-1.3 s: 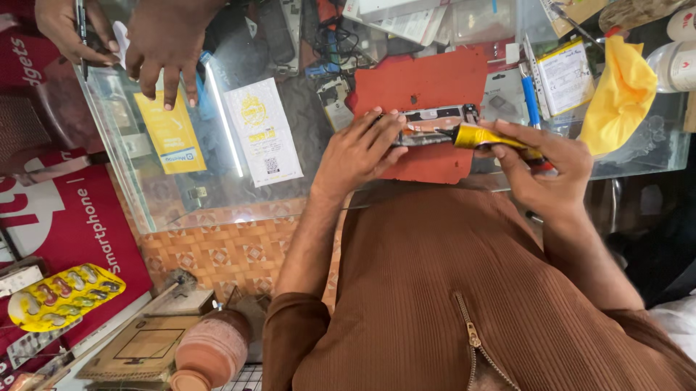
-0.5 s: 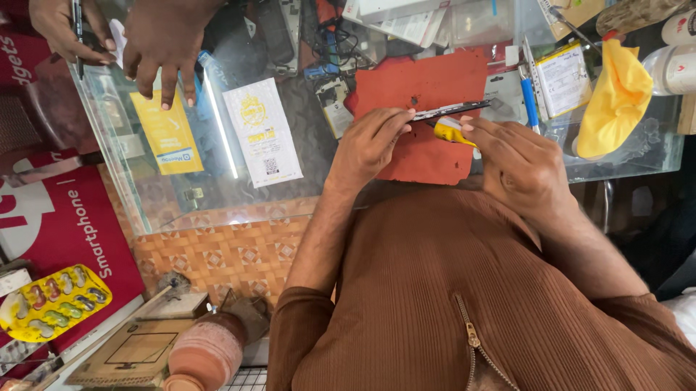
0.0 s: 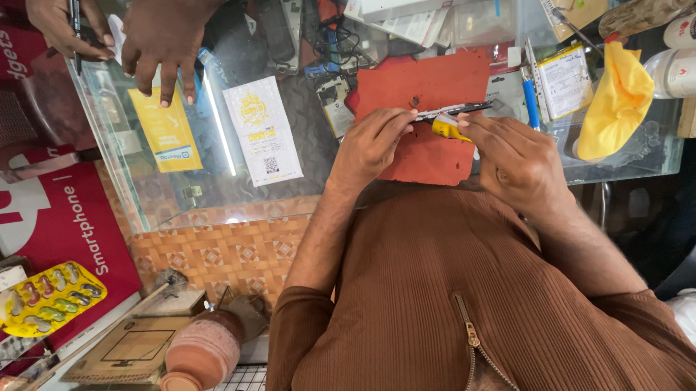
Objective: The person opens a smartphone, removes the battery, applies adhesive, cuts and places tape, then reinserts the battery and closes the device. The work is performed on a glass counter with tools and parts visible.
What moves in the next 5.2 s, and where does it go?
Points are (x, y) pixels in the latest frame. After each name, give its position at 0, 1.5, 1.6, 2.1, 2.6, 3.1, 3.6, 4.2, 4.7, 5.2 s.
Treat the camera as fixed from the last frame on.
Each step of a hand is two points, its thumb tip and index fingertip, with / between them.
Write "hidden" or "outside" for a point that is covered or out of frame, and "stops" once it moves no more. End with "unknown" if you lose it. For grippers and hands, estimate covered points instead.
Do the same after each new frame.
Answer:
opened smartphone: (438, 113) (436, 113) (437, 113) (432, 116) (415, 118) (409, 121) (404, 124) (411, 128) (408, 125) (404, 118)
yellow adhesive tube: (459, 130) (525, 72) (523, 72) (499, 99) (488, 99) stops
left hand: (409, 130)/(412, 111) (411, 131)/(413, 109) (409, 129)/(413, 110) (400, 133)/(406, 117) (402, 131)/(407, 117) (404, 131)/(401, 115) (399, 135)/(398, 124) (406, 138)/(406, 128) (404, 133)/(401, 124) (400, 127)/(398, 118)
right hand: (489, 141)/(466, 122) (552, 98)/(538, 66) (540, 98)/(518, 70) (486, 107)/(483, 101) (422, 119)/(422, 111) (417, 122)/(420, 114) (416, 127)/(420, 116) (420, 130)/(424, 122) (422, 125)/(422, 116) (415, 118)/(417, 111)

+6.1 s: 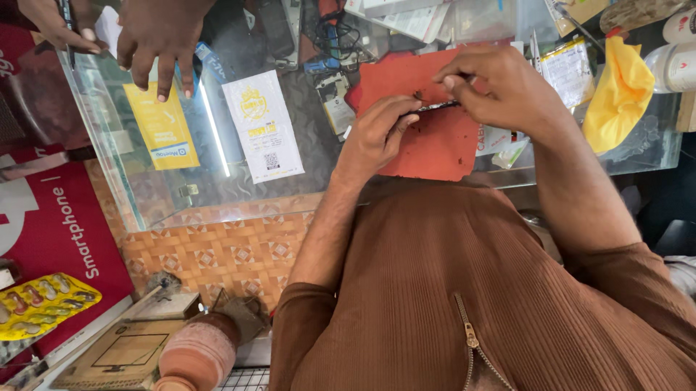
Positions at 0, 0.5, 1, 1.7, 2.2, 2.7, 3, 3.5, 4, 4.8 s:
opened smartphone: (424, 109) (425, 109) (436, 117) (427, 120) (431, 122) (428, 126) (428, 127) (426, 127) (423, 128) (432, 104)
left hand: (415, 118)/(414, 104) (403, 120)/(402, 96) (391, 131)/(408, 112) (387, 128)/(403, 114) (380, 135)/(400, 117) (386, 137)/(407, 115) (392, 141)/(415, 121) (389, 143)/(416, 122) (391, 138)/(414, 123) (397, 121)/(421, 102)
right hand: (448, 81)/(439, 76) (445, 117)/(448, 99) (448, 117)/(448, 111) (442, 125)/(446, 113) (444, 120)/(439, 113) (440, 130)/(444, 120) (436, 131)/(442, 120) (435, 130)/(440, 120) (431, 129)/(437, 120) (441, 98)/(442, 94)

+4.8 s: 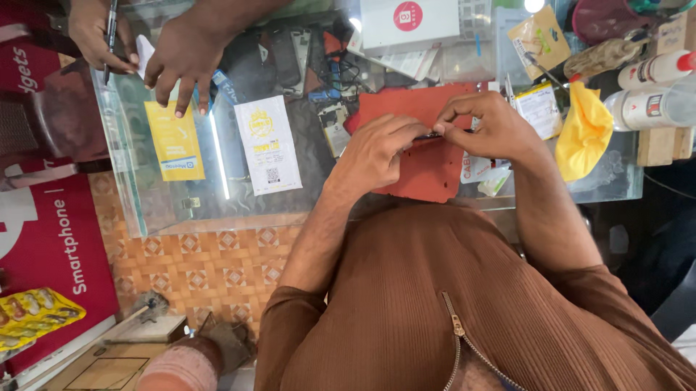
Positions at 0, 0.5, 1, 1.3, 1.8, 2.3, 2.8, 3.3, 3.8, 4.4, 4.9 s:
opened smartphone: (433, 134) (434, 129) (434, 128) (437, 128) (434, 131) (431, 138) (429, 141) (430, 145) stops
left hand: (397, 148)/(421, 130) (398, 145)/(428, 125) (398, 144)/(430, 124) (400, 144)/(429, 125) (404, 142)/(429, 121) (395, 153)/(420, 136) (393, 159)/(421, 140) (396, 161)/(421, 145) stops
right hand: (441, 129)/(443, 125) (444, 128)/(445, 122) (446, 128)/(448, 121) (446, 124)/(447, 124) (446, 132)/(447, 126) (440, 137)/(440, 135) (441, 143)/(441, 137) (441, 150)/(442, 147) (447, 155)/(447, 149) stops

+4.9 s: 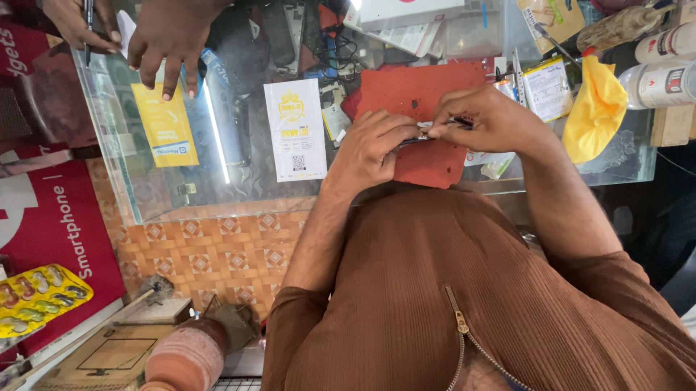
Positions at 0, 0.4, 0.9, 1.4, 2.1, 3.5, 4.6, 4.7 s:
left hand: (391, 147)/(415, 132) (392, 145)/(406, 131) (385, 152)/(398, 122) (393, 158)/(385, 128) (401, 138)/(397, 136) (389, 134)/(383, 120) stops
right hand: (438, 137)/(440, 131) (453, 125)/(443, 116) (438, 148)/(443, 143) (426, 164)/(430, 147) (415, 150)/(417, 137) (417, 150)/(410, 136) stops

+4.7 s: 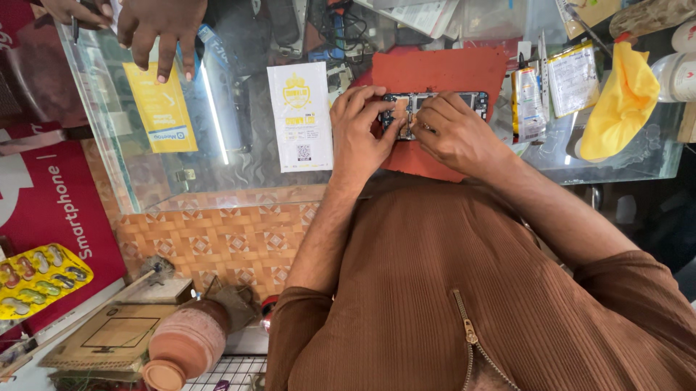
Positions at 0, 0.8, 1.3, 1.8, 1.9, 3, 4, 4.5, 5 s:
opened smartphone: (434, 115) (401, 109) (410, 101) (420, 120) (421, 121) (430, 119) stops
left hand: (400, 121)/(390, 108) (382, 124)/(374, 120) (378, 110)/(374, 110) (369, 124)/(368, 102) (372, 128)/(371, 104) (383, 134)/(383, 108) (386, 134)/(384, 107) stops
right hand: (422, 140)/(417, 125) (398, 145)/(399, 132) (393, 138)/(391, 124) (410, 148)/(408, 138) (414, 149)/(411, 139) (422, 152)/(415, 134) (426, 144)/(417, 130) stops

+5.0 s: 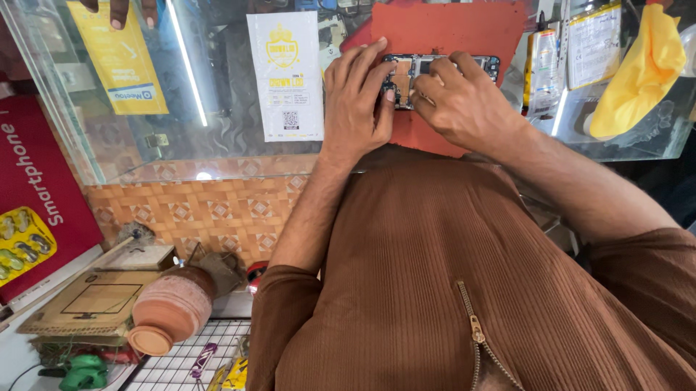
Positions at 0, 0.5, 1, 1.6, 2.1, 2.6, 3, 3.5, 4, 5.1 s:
white phone battery with yellow edges: (593, 46) (593, 46) (593, 46) (593, 46) (593, 46) (593, 46) (593, 46) (593, 46) (593, 46) (588, 74)
left hand: (388, 94)/(389, 64) (404, 89)/(388, 69) (403, 80)/(387, 72) (407, 115)/(404, 95) (408, 115)/(404, 94) (406, 111)/(406, 92) (404, 113)/(403, 95) (400, 117)/(397, 71) (400, 115)/(394, 78) (397, 109)/(391, 66)
right hand: (430, 108)/(424, 97) (443, 97)/(430, 86) (470, 101)/(466, 95) (438, 121)/(432, 97) (422, 120)/(418, 97) (416, 119)/(414, 102) (420, 128)/(419, 108) (444, 116)/(438, 103) (518, 105)/(513, 99) (579, 85)/(572, 97)

